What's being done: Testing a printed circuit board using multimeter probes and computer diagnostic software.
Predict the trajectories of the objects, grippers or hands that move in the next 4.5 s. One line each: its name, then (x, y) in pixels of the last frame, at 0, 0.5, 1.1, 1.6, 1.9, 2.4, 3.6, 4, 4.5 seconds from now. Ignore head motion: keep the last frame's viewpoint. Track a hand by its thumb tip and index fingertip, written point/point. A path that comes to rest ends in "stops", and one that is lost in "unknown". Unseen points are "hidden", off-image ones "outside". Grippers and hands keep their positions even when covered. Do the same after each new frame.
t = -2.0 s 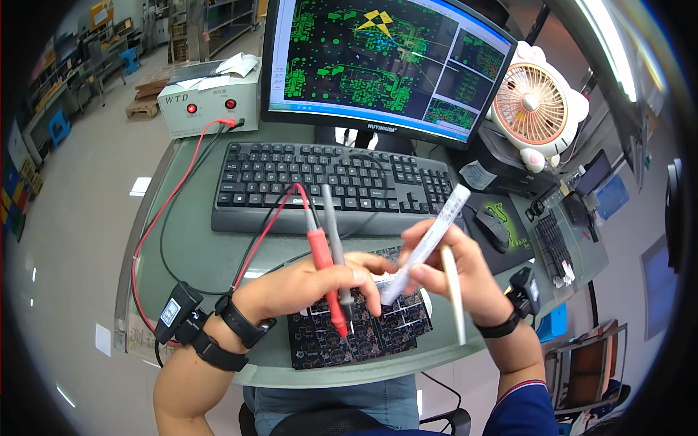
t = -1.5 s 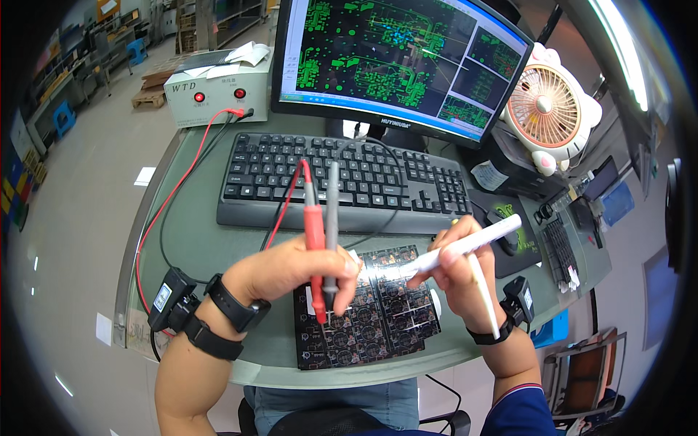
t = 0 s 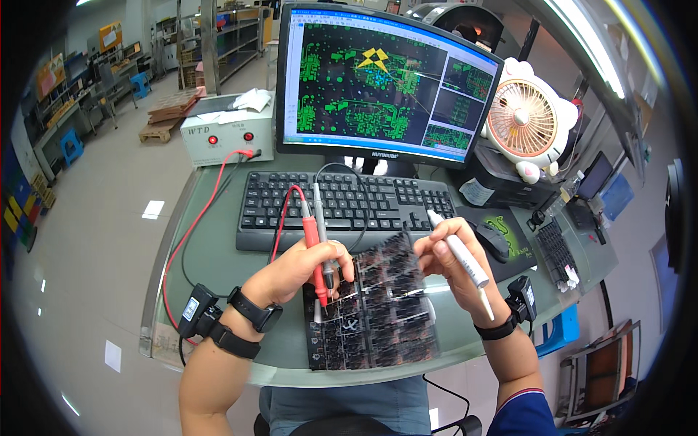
red and grey multimeter probes: (316, 238) (291, 208) (336, 282) (340, 286) (340, 287) (340, 286) (308, 274) (334, 284) (347, 291)
white paint marker: (459, 251) (414, 255) (444, 247) (474, 264) (449, 278) (446, 279) (405, 234) (492, 211) (444, 247)
white craft knife with yellow tip: (483, 298) (435, 286) (451, 267) (483, 302) (458, 311) (446, 311) (430, 274) (523, 229) (481, 276)
black circuit board panel with paper label: (369, 305) (324, 310) (384, 284) (393, 288) (393, 288) (393, 288) (380, 269) (409, 286) (400, 309)
left hand: (339, 249)/(346, 275) (302, 215)/(322, 254) (365, 295)/(370, 326) (371, 305)/(371, 331) (371, 306)/(371, 332) (372, 304)/(371, 332) (358, 291)/(358, 317) (369, 305)/(371, 328) (372, 309)/(362, 334)
right hand: (438, 244)/(430, 239) (381, 258)/(388, 248) (419, 250)/(426, 244) (446, 269)/(441, 271) (422, 288)/(430, 284) (414, 290)/(425, 285) (376, 250)/(384, 252) (483, 195)/(479, 209) (447, 250)/(448, 246)

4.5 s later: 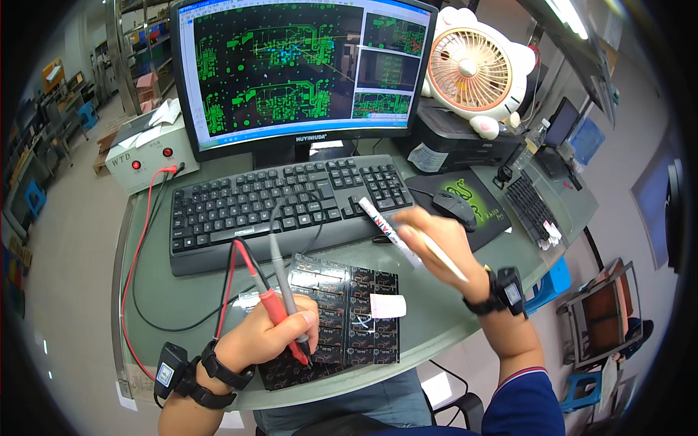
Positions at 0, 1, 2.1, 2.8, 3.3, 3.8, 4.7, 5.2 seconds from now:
red and grey multimeter probes: (280, 304) (286, 304) (294, 303) (249, 330) (224, 281) (227, 267) (285, 301) (286, 298)
white paint marker: (388, 231) (388, 232) (388, 232) (388, 232) (388, 232) (388, 232) (372, 236) (377, 262)
white craft knife with yellow tip: (442, 256) (406, 349) (415, 351) (472, 267) (500, 162) (497, 167) (405, 245) (399, 214)
black circuit board panel with paper label: (345, 314) (342, 311) (342, 311) (367, 300) (448, 163) (453, 159) stops
left hand: (310, 321)/(310, 347) (314, 318)/(308, 344) (317, 319)/(309, 345) (293, 348)/(308, 359) (247, 273)/(279, 301) (251, 253)/(280, 284) (324, 319)/(326, 309) (324, 317)/(324, 307)
right hand: (393, 233)/(397, 227) (370, 340)/(379, 331) (376, 339)/(387, 332) (426, 256)/(425, 263) (482, 145)/(483, 151) (492, 142)/(496, 135) (380, 242)/(382, 227) (378, 195)/(378, 193)

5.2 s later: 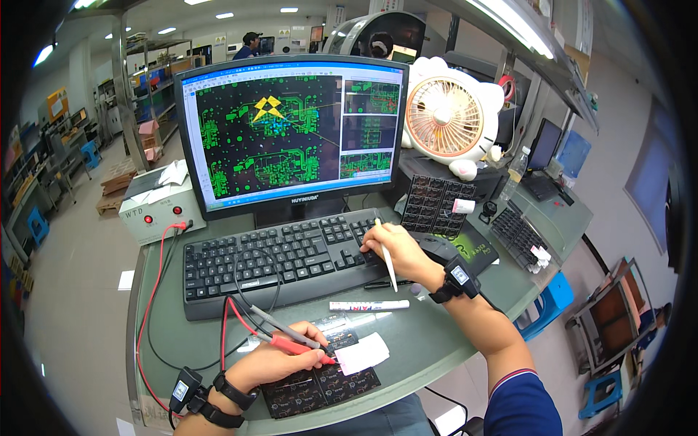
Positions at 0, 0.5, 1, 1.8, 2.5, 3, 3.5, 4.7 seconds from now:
white craft knife with yellow tip: (388, 262) (390, 230) (379, 241) (398, 257) (404, 261) (398, 246) (385, 226) (406, 254)
right hand: (368, 246)/(368, 244) (381, 217)/(384, 212) (363, 229)/(362, 227) (387, 244)/(387, 228) (388, 243)/(388, 237) (384, 228)/(382, 226) (378, 210)/(380, 207) (398, 239)/(398, 229)

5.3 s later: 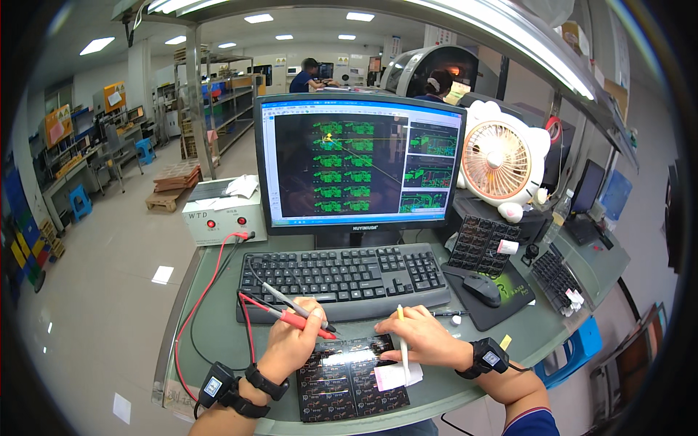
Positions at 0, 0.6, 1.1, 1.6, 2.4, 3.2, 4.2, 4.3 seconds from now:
red and grey multimeter probes: (292, 315) (314, 328) (317, 344) (312, 345) (311, 350) stops
black circuit board panel with paper label: (351, 378) (352, 387) (355, 387) (356, 386) (351, 390) stops
left hand: (315, 311)/(319, 321) (337, 333)/(344, 353) (344, 350)/(348, 370) (342, 351)/(350, 371) (342, 353)/(339, 372) stops
right hand: (383, 358)/(381, 331) (383, 370)/(378, 342) (389, 364)/(384, 344) (390, 374)/(387, 350) (389, 364)/(387, 347) (389, 363)/(389, 348) stops

